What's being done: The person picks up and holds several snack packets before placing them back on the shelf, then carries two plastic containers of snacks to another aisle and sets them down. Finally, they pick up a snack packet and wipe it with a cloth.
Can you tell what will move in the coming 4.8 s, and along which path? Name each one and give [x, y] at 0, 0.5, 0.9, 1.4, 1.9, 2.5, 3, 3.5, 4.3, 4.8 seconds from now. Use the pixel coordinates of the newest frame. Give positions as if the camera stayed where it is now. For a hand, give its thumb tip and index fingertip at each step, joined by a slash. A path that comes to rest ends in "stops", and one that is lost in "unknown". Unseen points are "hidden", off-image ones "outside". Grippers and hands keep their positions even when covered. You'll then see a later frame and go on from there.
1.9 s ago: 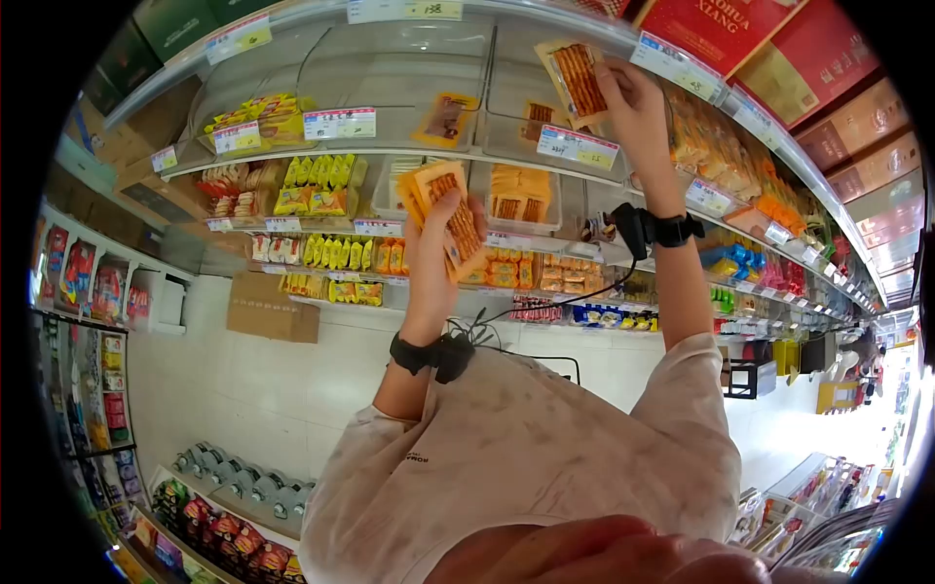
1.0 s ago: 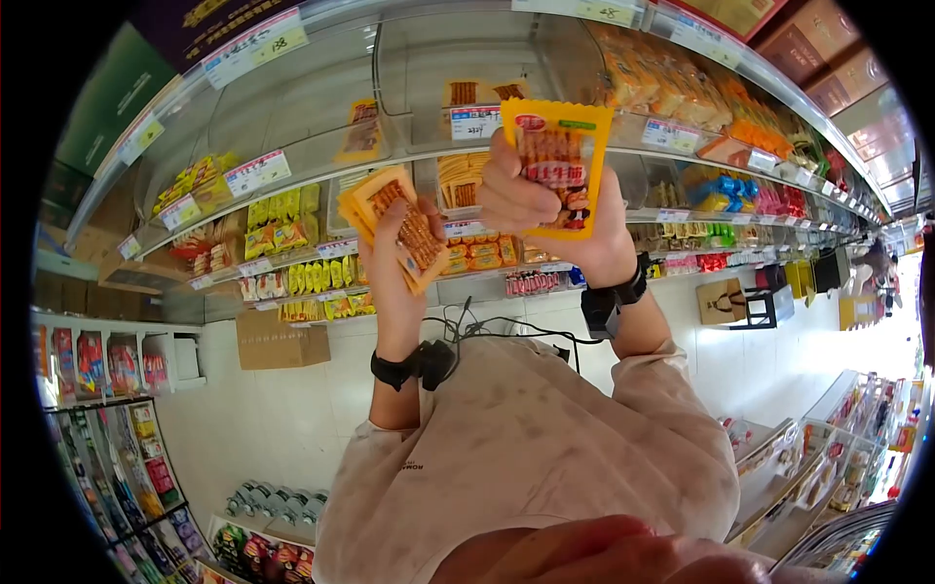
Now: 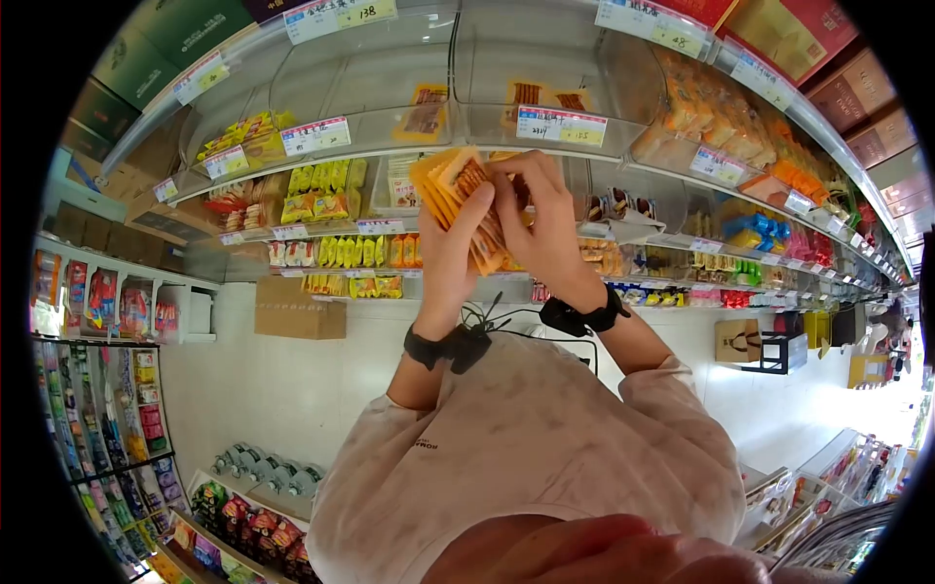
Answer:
stack of orange snack packets: [456, 201] [445, 215] [418, 222] [408, 225] [418, 225] [417, 230] [397, 238] [417, 218] [599, 205] [643, 209]
orange snack packet: [489, 207] [462, 222] [436, 226] [422, 230] [432, 229] [432, 233] [411, 239] [432, 223] [608, 214] [649, 219]
pair of orange snack packets: [545, 99] [545, 99] [545, 99] [553, 103] [554, 103] [541, 103] [560, 75] [625, 93] [661, 189] [673, 208]
left hand: [483, 188]/[476, 170] [457, 200]/[465, 181] [423, 207]/[434, 187] [411, 207]/[424, 189] [421, 205]/[434, 187] [425, 211]/[434, 192] [399, 219]/[414, 198] [427, 199]/[432, 181] [615, 196]/[601, 173] [659, 204]/[640, 179]
right hand: [502, 184]/[500, 171] [507, 56]/[499, 46] [501, 93]/[521, 101] [555, 108]/[568, 93] [568, 115]/[577, 91] [515, 101]/[528, 82] [534, 97]/[533, 81] [619, 104]/[618, 79] [708, 205]/[706, 175] [722, 223]/[721, 196]

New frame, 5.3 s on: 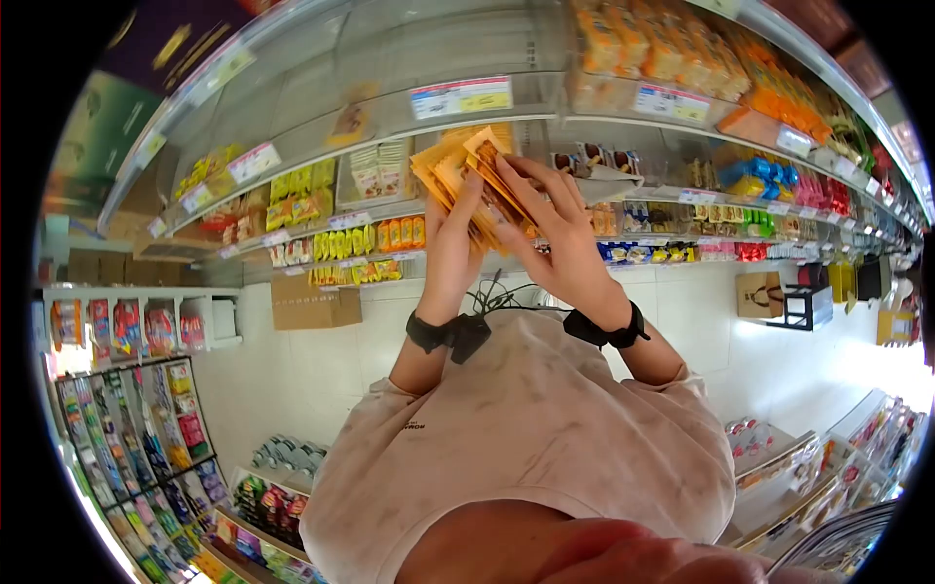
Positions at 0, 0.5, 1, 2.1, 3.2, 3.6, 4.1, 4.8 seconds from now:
stack of orange snack packets: [456, 182] [390, 225] [417, 214] [433, 183] [392, 197] [391, 201] stops
pair of orange snack packets: [500, 175] [340, 230] [397, 209] [494, 144] [446, 166] [441, 171] stops
left hand: [469, 177]/[470, 153] [390, 210]/[400, 197] [438, 199]/[437, 190] [440, 168]/[430, 156] [394, 178]/[391, 171] [395, 182]/[391, 175] [393, 186]/[390, 178] [395, 190]/[393, 182]
right hand: [507, 217]/[506, 166] [417, 234]/[443, 187] [464, 214]/[467, 200] [517, 158]/[512, 142] [494, 166]/[481, 154] [491, 162]/[476, 156] [475, 156]/[472, 149] [468, 163]/[468, 159]

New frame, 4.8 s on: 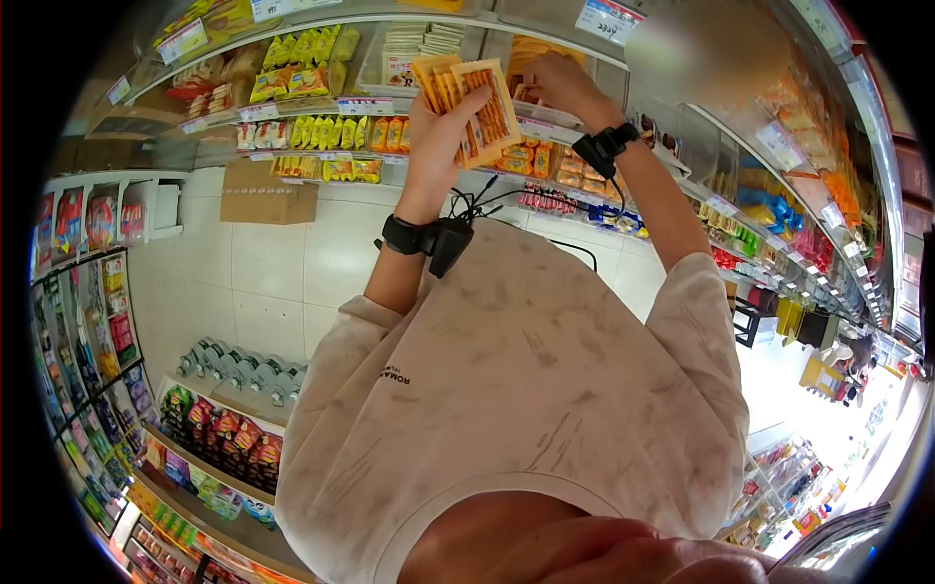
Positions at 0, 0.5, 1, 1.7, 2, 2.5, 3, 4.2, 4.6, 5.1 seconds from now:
stack of orange snack packets: [470, 108] [469, 113] [470, 114] [484, 119] [500, 109] [538, 109] [542, 87] [553, 78] [558, 76] [544, 77]
pair of orange snack packets: [538, 85] [554, 99] [554, 99] [554, 99] hidden hidden hidden hidden hidden hidden
small bunch of orange snack packets: hidden hidden hidden hidden hidden [561, 119] [609, 116] [614, 103] [618, 105] [611, 107]
left hand: [486, 90]/[478, 78] [487, 93]/[476, 83] [487, 97]/[477, 87] [500, 102]/[492, 89] [522, 98]/[512, 80] [548, 95]/[549, 84] [567, 86]/[566, 73] [554, 88]/[561, 57] [566, 80]/[563, 48] [557, 68]/[555, 58]
right hand: [533, 87]/[535, 82] [527, 52]/[531, 40] [522, 63]/[525, 39] [540, 43]/[546, 27] [532, 109]/[521, 96] [577, 118]/[567, 112] [627, 119]/[620, 107] [617, 114]/[634, 99] [621, 116]/[642, 104] [623, 113]/[628, 98]

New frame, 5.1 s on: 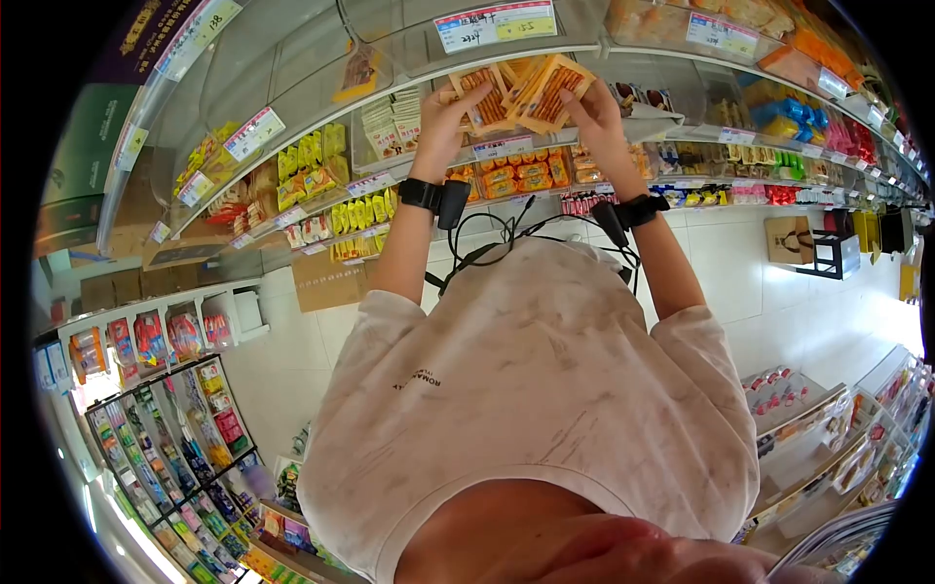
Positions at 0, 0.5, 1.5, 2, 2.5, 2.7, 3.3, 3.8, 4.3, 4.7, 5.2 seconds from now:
stack of orange snack packets: [481, 99] [473, 122] [420, 171] [544, 202] [642, 247] [644, 242] [491, 241] [421, 234] [431, 202] [442, 133] [480, 96]
small bunch of orange snack packets: [554, 93] [531, 115] [461, 177] [579, 211] [675, 249] [678, 246] [530, 230] [478, 216] [520, 107] [511, 105] [521, 100]
left hand: [484, 86]/[484, 78] [481, 110]/[474, 93] [418, 180]/[414, 152] [541, 207]/[540, 170] [650, 231]/[640, 207] [651, 228]/[638, 203] [484, 222]/[477, 203] [402, 221]/[400, 202] [432, 180]/[433, 163] [451, 121]/[442, 106] [488, 74]/[478, 66]
right hand: [565, 93]/[567, 77] [537, 108]/[530, 94] [467, 167]/[458, 154] [589, 208]/[579, 180] [687, 248]/[673, 225] [689, 245]/[676, 219] [536, 223]/[525, 204] [485, 207]/[486, 189] [526, 116]/[533, 92] [521, 104]/[514, 86] [527, 99]/[523, 90]

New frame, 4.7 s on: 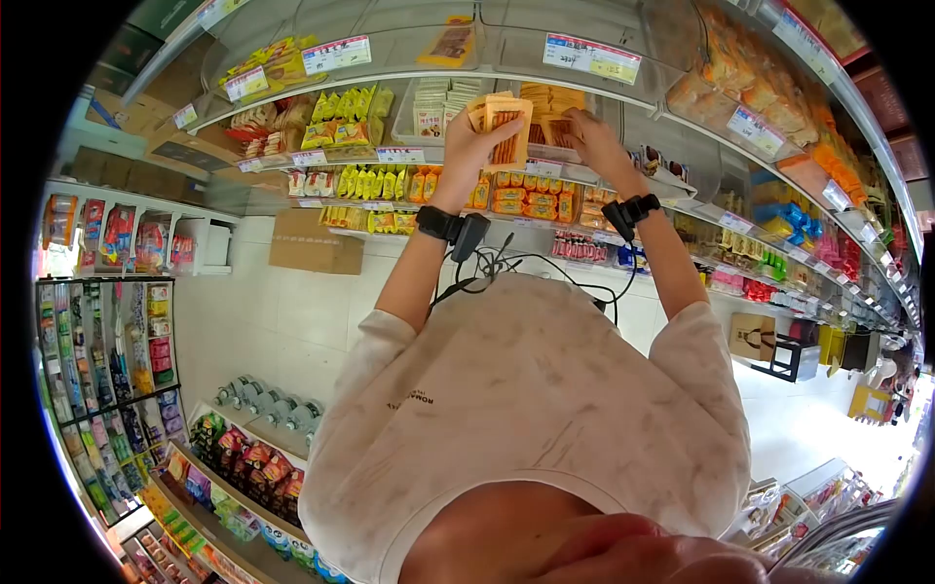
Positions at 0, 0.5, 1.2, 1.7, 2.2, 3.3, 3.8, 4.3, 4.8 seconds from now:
stack of orange snack packets: [503, 128] [537, 113] [543, 123] stops
left hand: [517, 121]/[511, 106] [553, 97]/[546, 87] [532, 130]/[543, 117] [531, 133]/[547, 113] [535, 128]/[549, 96] [536, 135]/[549, 117] [534, 131]/[540, 113] [539, 137]/[553, 121] [538, 136]/[546, 125]
right hand: [568, 134]/[568, 116] [572, 132]/[571, 123] [569, 139]/[562, 121] [573, 139]/[567, 128] [566, 133]/[559, 101] [554, 139]/[549, 126] [559, 137]/[552, 118] [568, 139]/[564, 120] [575, 133]/[571, 125]

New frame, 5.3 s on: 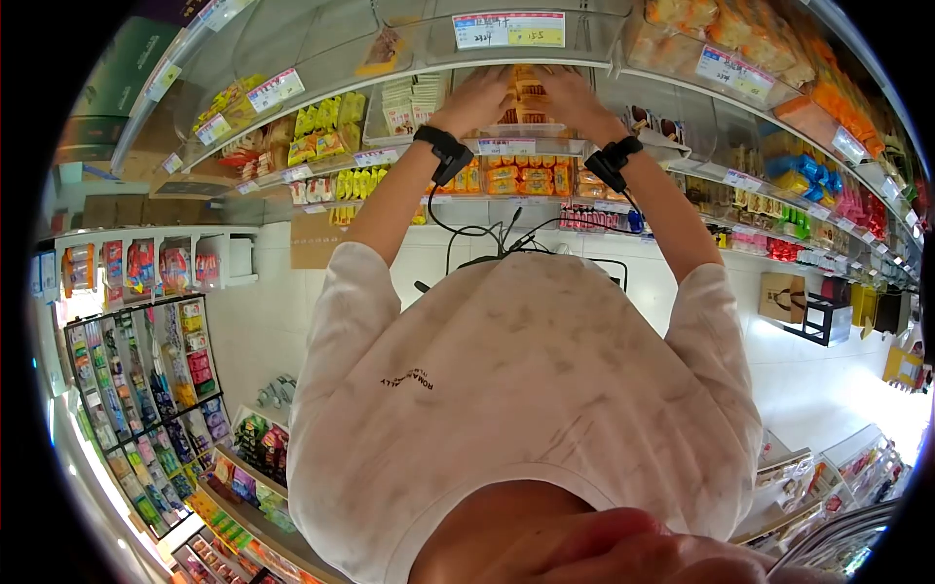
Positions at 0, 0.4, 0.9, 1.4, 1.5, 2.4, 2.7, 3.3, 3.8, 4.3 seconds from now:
left hand: [514, 101]/[509, 68] [515, 110]/[510, 80] [517, 86]/[509, 63] [521, 86]/[514, 60] [521, 81]/[512, 57] [516, 79]/[505, 59] [518, 76]/[515, 66] [517, 78]/[505, 63] [516, 79]/[507, 59] [507, 99]/[503, 66]
right hand: [530, 102]/[531, 73] [532, 99]/[538, 85] [523, 80]/[524, 61] [519, 89]/[516, 64] [518, 85]/[514, 60] [526, 74]/[527, 53] [527, 75]/[531, 54] [529, 76]/[532, 60] [521, 78]/[518, 62] [510, 91]/[519, 68]

